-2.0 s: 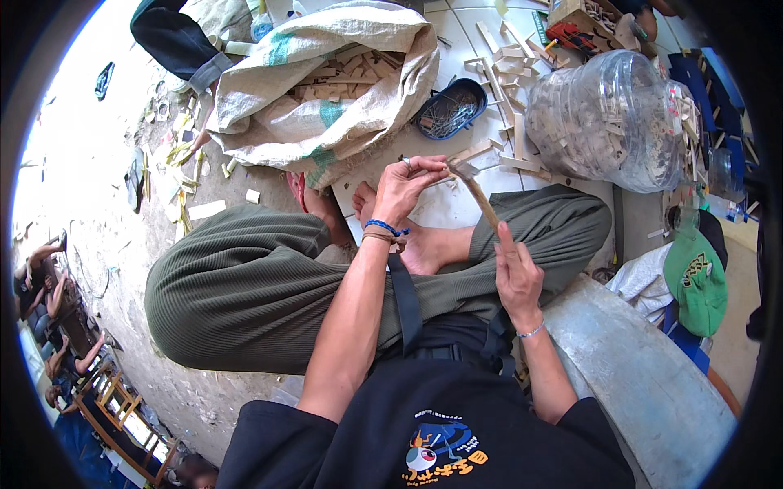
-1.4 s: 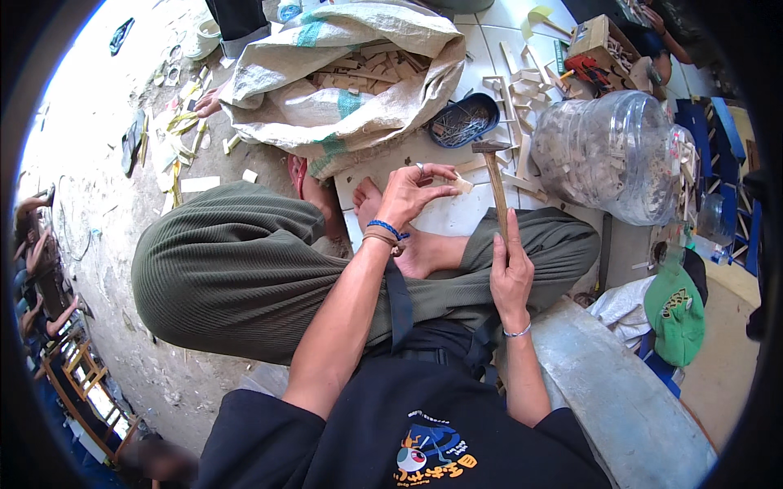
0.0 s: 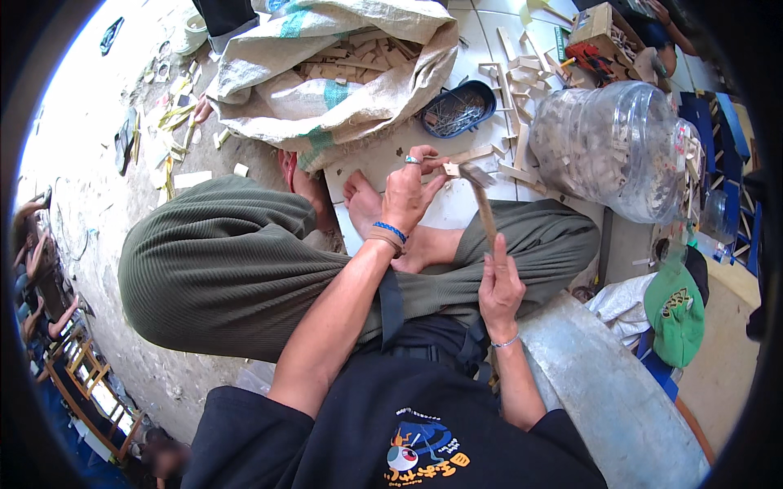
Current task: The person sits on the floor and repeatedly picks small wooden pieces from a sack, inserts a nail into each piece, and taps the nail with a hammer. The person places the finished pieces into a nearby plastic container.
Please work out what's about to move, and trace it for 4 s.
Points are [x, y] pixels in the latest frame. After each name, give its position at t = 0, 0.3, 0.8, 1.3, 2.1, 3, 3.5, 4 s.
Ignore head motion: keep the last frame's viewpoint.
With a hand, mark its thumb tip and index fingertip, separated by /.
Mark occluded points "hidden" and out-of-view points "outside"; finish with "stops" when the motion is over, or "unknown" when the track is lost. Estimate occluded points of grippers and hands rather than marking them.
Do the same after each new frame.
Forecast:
wooden-handled hammer: [487, 218] [490, 218] [479, 216] [477, 213] [572, 161] [487, 269] [495, 285] [494, 285]
small nailed wooden assembly: [449, 171] [451, 172] [448, 174] [444, 173] [513, 209] [449, 121] hidden hidden
left hand: [445, 176]/[432, 154] [445, 175]/[432, 153] [446, 175]/[432, 153] [446, 177]/[432, 153] [525, 231]/[537, 190] [461, 127]/[458, 113] [506, 2]/outside [329, 50]/[331, 47]
right hand: [487, 258]/[498, 231] [489, 258]/[500, 230] [486, 257]/[493, 226] [487, 254]/[497, 225] [560, 206]/[530, 209] [496, 294]/[506, 283] [492, 316]/[504, 306] [485, 312]/[513, 298]

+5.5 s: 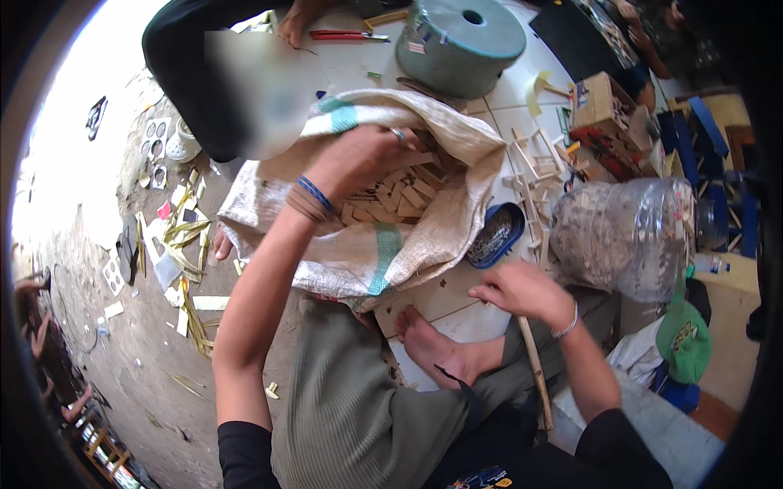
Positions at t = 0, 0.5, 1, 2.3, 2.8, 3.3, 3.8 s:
small nailed wooden assembly: hidden [370, 226] hidden [373, 204] [448, 226] [444, 265] hidden
thin wooden slat: hidden hidden hidden [413, 194] [477, 240] [444, 285] [436, 301]
left hand: [407, 150]/[413, 140] [390, 224]/[384, 215] [397, 212]/[397, 206] [402, 212]/[399, 198] [488, 252]/[477, 217] [441, 285]/[437, 262] [428, 296]/[422, 284]
right hand: [470, 295]/[486, 294] [550, 294]/[554, 291] [460, 201]/[458, 189] [426, 217]/[422, 193] [495, 247]/[471, 242] [454, 282]/[450, 280] [453, 298]/[453, 296]

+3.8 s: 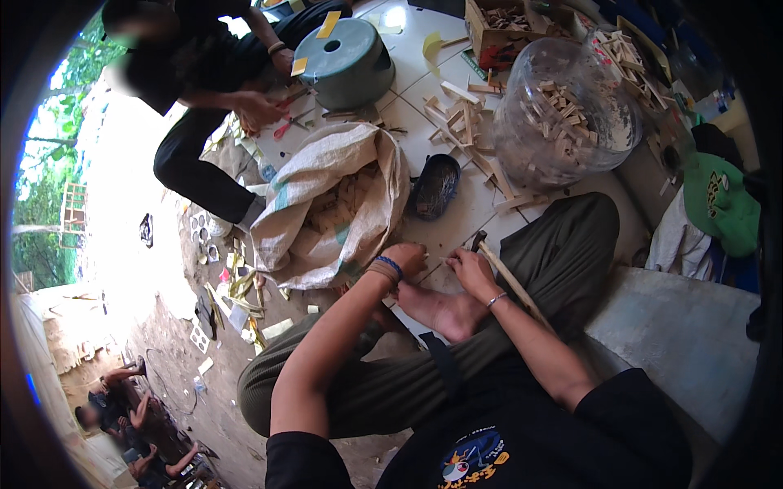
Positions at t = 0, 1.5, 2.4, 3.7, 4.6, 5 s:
small nailed wooden assembly: hidden [426, 239] [433, 242] [472, 232] stops
left hand: [425, 266]/[419, 258] [433, 241]/[425, 240] [436, 248]/[430, 242] [466, 239]/[461, 223] stops
right hand: [448, 259]/[451, 259] [447, 257]/[455, 257] [449, 257]/[458, 258] [480, 226]/[478, 226] stops

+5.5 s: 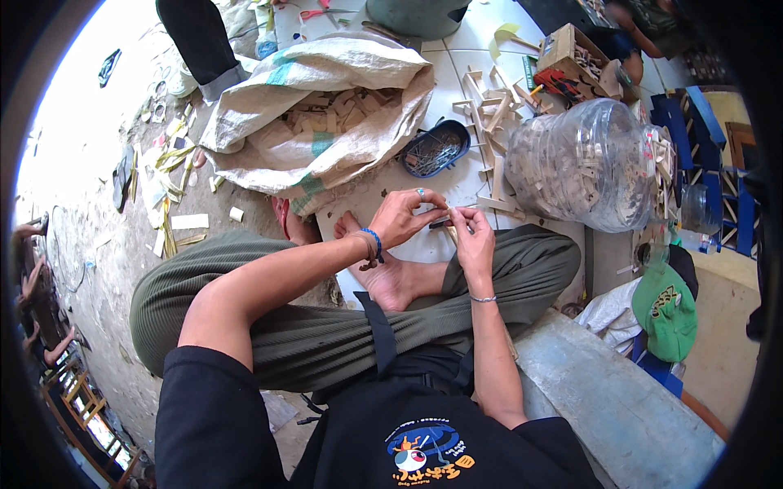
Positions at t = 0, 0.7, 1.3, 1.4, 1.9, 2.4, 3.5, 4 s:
wooden-handled hammer: [454, 238] [467, 257] [479, 252] [475, 252] [477, 248] [479, 251] [464, 216] [464, 211]
right hand: [455, 210]/[455, 211] [464, 269]/[478, 265] [474, 270]/[490, 242] [472, 271]/[487, 242] [472, 267]/[486, 239] [474, 269]/[487, 241] [455, 218]/[460, 226] [455, 216]/[459, 222]

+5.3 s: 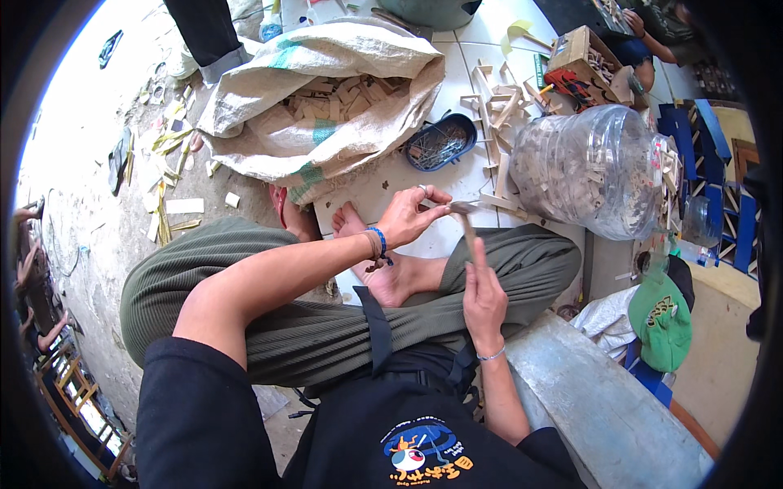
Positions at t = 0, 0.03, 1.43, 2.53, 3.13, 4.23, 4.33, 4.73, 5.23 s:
wooden-handled hammer: [471, 244] [470, 245] [471, 205] [479, 240] [469, 241] [467, 242] [475, 238] [484, 241] [518, 234]
small nailed wooden assembly: [447, 211] [447, 212] [447, 204] [449, 195] [449, 194] [447, 191] [448, 191] [448, 191] [464, 202]
right hand: [475, 268]/[487, 239] [474, 267]/[486, 238] [460, 200]/[461, 217] [476, 261]/[489, 231] [472, 263]/[485, 234] [470, 259]/[483, 229] [472, 258]/[485, 228] [473, 262]/[489, 233] [502, 237]/[520, 218]

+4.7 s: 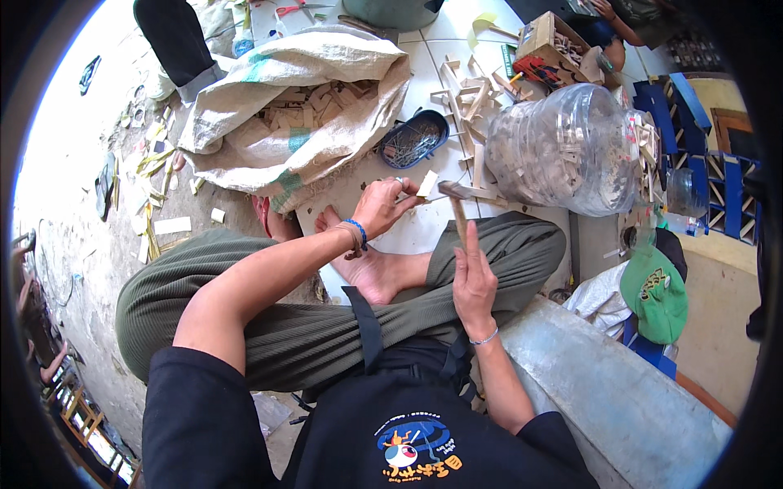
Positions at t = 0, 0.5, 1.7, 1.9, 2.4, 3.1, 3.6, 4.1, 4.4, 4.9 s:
wooden-handled hammer: [462, 230] [496, 220] [595, 258] [589, 254] [576, 242] [492, 302] [489, 323] [475, 324] [475, 324] hidden
small nailed wooden assembly: [426, 187] [442, 195] [544, 253] [539, 250] [527, 236] [412, 153] [344, 195] [327, 216] [328, 197] [321, 175]
left hand: [418, 200]/[414, 192] [438, 200]/[433, 193] [541, 253]/[536, 259] [537, 251]/[532, 258] [521, 240]/[522, 235] [372, 180]/[384, 170] [328, 205]/[332, 202] [321, 224]/[337, 220] [334, 205]/[352, 189] [321, 193]/[331, 184]
right hand: [456, 253]/[469, 222] [483, 226]/[499, 205] [542, 267]/[543, 249] [534, 266]/[539, 248] [530, 253]/[532, 240] [481, 316]/[496, 307] [487, 281]/[499, 269] [327, 125]/[317, 111] [326, 124]/[326, 108] [346, 109]/[345, 106]

